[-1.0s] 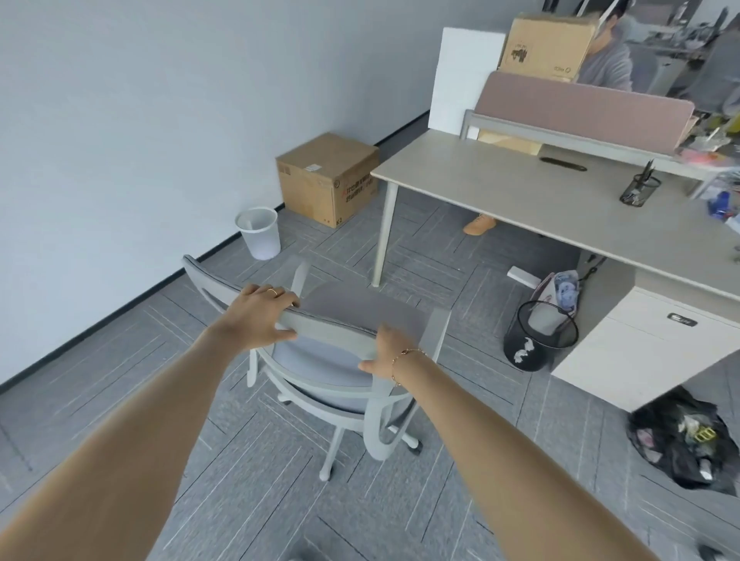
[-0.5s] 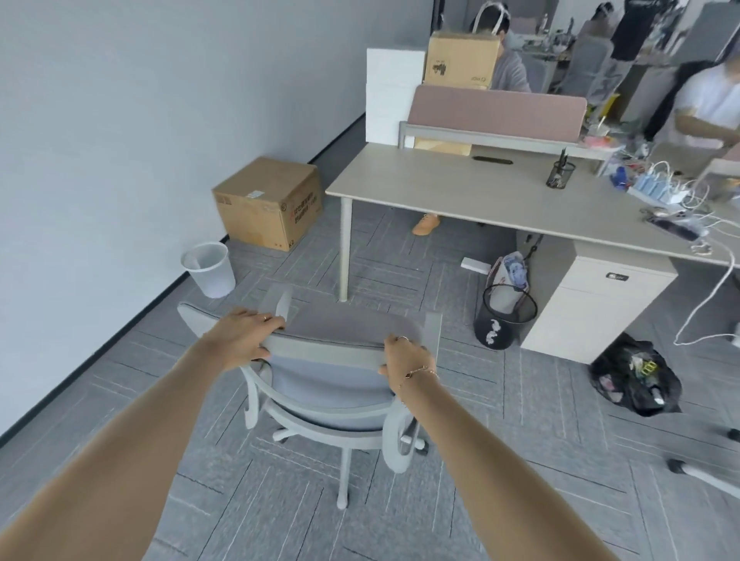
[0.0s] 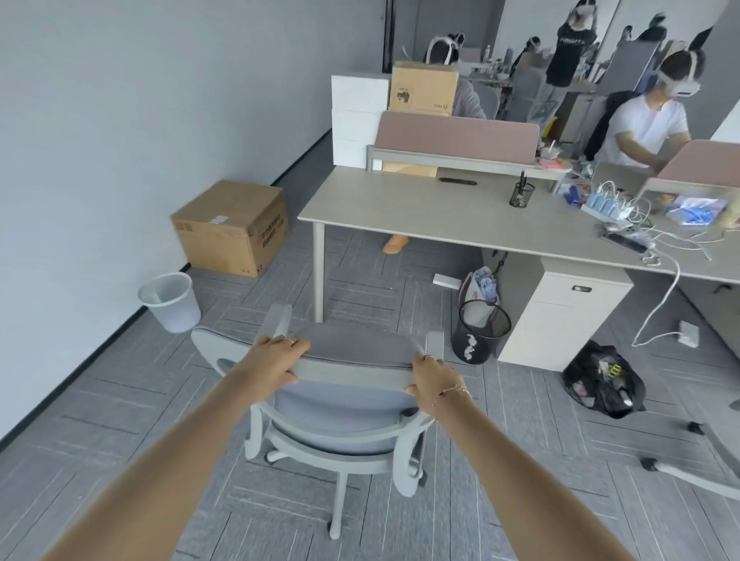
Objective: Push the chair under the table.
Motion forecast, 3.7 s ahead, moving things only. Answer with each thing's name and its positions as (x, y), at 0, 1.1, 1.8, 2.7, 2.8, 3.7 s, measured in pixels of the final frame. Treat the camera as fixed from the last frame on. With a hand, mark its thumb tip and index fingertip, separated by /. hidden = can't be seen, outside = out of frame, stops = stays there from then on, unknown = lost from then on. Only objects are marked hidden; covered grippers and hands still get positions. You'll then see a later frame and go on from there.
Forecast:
gray office chair: (339, 399) (387, 279) (389, 230) (390, 217) stops
left hand: (294, 372)/(301, 349) (345, 264)/(344, 249) (359, 215)/(357, 204) (362, 204)/(361, 193) stops
right hand: (412, 383)/(420, 359) (451, 268)/(460, 255) (441, 223)/(450, 216) (442, 207)/(450, 199) stops

